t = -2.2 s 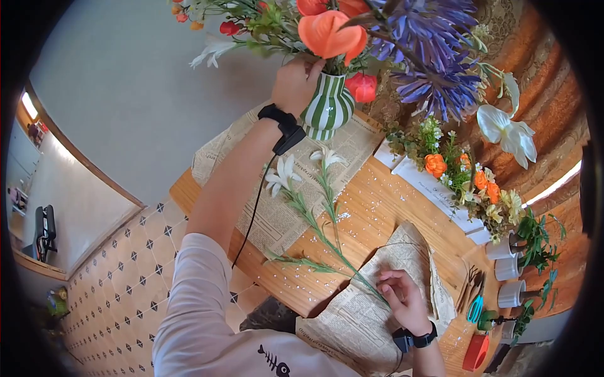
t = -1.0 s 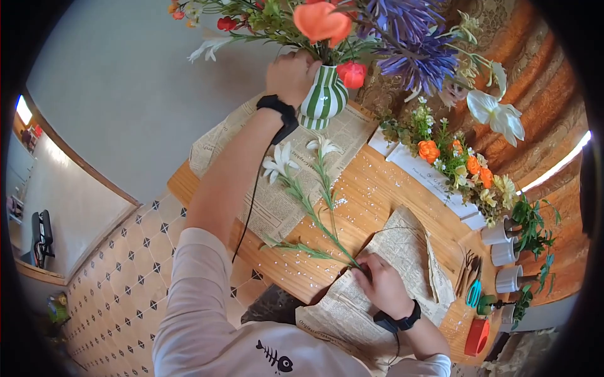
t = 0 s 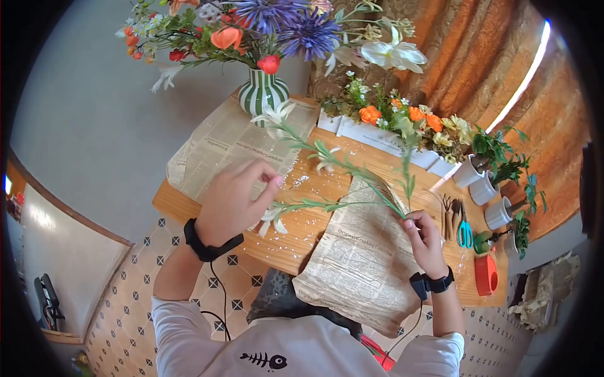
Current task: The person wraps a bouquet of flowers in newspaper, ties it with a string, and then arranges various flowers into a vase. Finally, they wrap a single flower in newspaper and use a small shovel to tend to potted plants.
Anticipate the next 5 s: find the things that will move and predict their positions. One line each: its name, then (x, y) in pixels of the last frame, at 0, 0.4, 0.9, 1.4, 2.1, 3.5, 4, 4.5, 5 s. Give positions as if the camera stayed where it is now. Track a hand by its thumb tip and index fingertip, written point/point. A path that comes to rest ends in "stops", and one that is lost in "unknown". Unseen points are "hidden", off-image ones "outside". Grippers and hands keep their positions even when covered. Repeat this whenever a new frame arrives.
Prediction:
branched white lily spray: (347, 172) (364, 172) (400, 161) (461, 133) (414, 212) (492, 121) (442, 78) (406, 55) (367, 34)
left hand: (273, 182)/(268, 171) (317, 208)/(317, 188) (335, 205)/(343, 181) (346, 256)/(362, 234) (338, 269)/(351, 247) (324, 243)/(339, 220) (322, 240)/(337, 217) stops
right hand: (404, 223)/(405, 224) (411, 231)/(411, 227) (453, 231)/(441, 231) (498, 237)/(489, 233) (483, 265)/(473, 265) (441, 82)/(438, 78) (330, 69)/(332, 53) (319, 44)/(321, 39) (312, 54)/(314, 49)

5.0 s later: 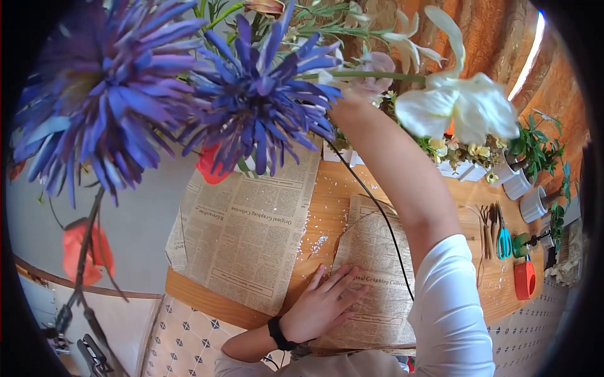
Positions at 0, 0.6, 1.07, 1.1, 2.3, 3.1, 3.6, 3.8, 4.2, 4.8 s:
branched white lily spray: (363, 26) (371, 4) (386, 12) stops
crumpled newspaper sheet: (373, 278) (373, 278) (373, 278) (373, 278) (388, 273) (390, 281) (381, 262) (379, 269) (388, 269) (388, 269)
left hand: (352, 313)/(366, 288) (351, 314)/(366, 288) (349, 313)/(360, 288) (349, 313)/(360, 288) (329, 324)/(334, 322) (323, 330)/(328, 327) (380, 352)/(392, 343) (390, 350)/(392, 344) (397, 351)/(408, 338) (272, 222)/(268, 217)
right hand: (290, 75)/(291, 66) (284, 94)/(287, 87) (289, 131)/(293, 129) (294, 143)/(299, 142) (469, 247)/(471, 237) (477, 251)/(479, 243) (428, 189)/(424, 172) (411, 230)/(412, 207) (406, 285)/(410, 243) (414, 298)/(410, 254)

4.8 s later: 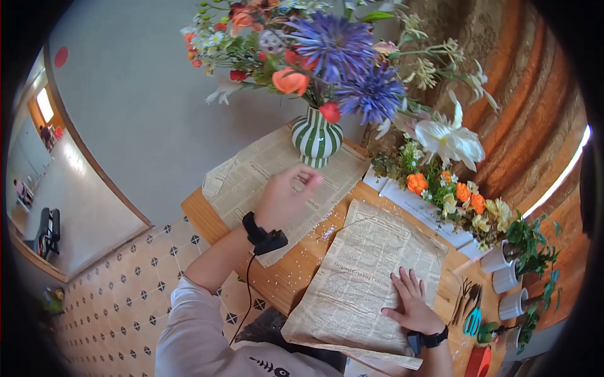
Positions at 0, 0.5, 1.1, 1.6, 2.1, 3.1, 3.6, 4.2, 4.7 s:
single long-stemmed white flower: (442, 135) (442, 135) (448, 111) (533, 130) (436, 172) (338, 261) (326, 258) stops
left hand: (319, 184)/(317, 181) (341, 131)/(331, 120) (363, 110)/(366, 101) (463, 118)/(471, 108) (457, 232)/(452, 220) (349, 283)/(355, 279) (354, 274)/(361, 261) (387, 108)/(390, 94) (386, 95)/(383, 88)

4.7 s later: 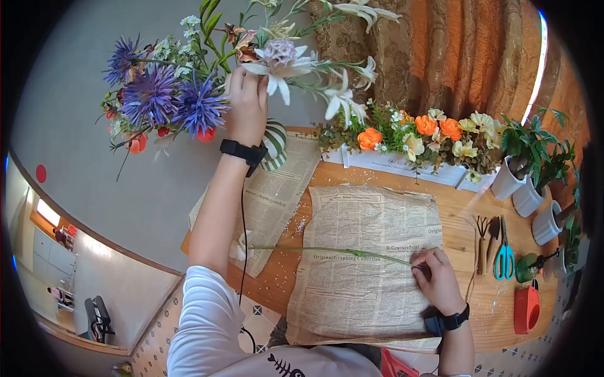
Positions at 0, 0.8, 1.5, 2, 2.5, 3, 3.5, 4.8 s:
branched white lily spray: (330, 66) (330, 66) (330, 66) (330, 66) (330, 66) (330, 66) (351, 74) (353, 61)
left hand: (265, 80)/(258, 75) (275, 101)/(263, 76) (231, 162)/(220, 138) (202, 185)/(193, 168) (285, 284)/(290, 274) (256, 134)/(228, 126) (248, 113)/(236, 105) (259, 117)/(250, 115)
right hand: (418, 272)/(419, 264) (415, 271)/(419, 264) (197, 364)/(177, 375) (161, 356)/(136, 339) (274, 266)/(260, 251) (278, 110)/(280, 100) (278, 94)/(280, 88) (285, 105)/(280, 95)

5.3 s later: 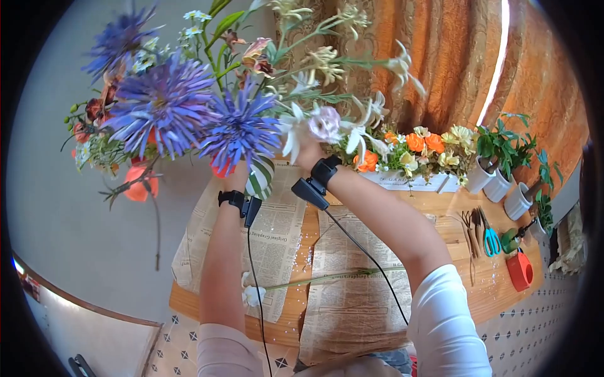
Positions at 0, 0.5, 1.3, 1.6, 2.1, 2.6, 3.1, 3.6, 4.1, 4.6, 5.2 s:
branched white lily spray: (344, 90) (349, 82) (352, 100) (367, 97) (398, 81) (414, 91) (458, 104) (515, 106) (480, 210) (353, 270) (359, 258)
left hand: (249, 141)/(237, 139) (248, 142)/(229, 141) (254, 158)/(252, 145) (258, 160)/(254, 140) (260, 153)/(261, 146) (265, 155)/(262, 142) (259, 145)/(256, 134) (258, 133)/(250, 123) (286, 159)/(286, 154) (276, 273)/(275, 255) (365, 351)/(365, 337)
right hand: (277, 138)/(276, 117) (277, 107)/(270, 97) (281, 88)/(277, 92) (289, 70)/(281, 78) (316, 88)/(312, 68) (338, 66)/(326, 65) (375, 45)/(361, 46) (497, 66)/(470, 51) (451, 219)/(447, 220) (403, 254)/(391, 246) (422, 256)/(418, 250)

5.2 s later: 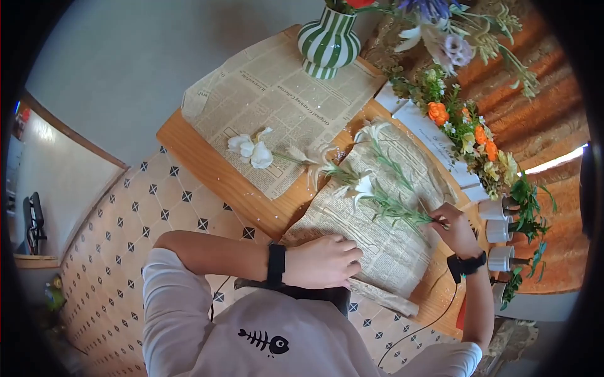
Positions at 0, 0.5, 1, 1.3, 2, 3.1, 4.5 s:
branched white lily spray: (377, 188) (377, 192) (362, 180) (344, 184) (333, 174) (336, 167) (347, 161)
left hand: (343, 284)/(352, 268) (344, 281)/(355, 266) (349, 278)/(353, 266) (342, 271)/(356, 262) (359, 250)/(386, 232) (363, 231)/(381, 207) (344, 25)/(335, 10)
right hand: (432, 226)/(433, 219) (435, 235)/(436, 221) (407, 232)/(405, 205) (395, 228)/(394, 202) (386, 216)/(385, 189) (430, 249)/(436, 247) (386, 33)/(391, 21)

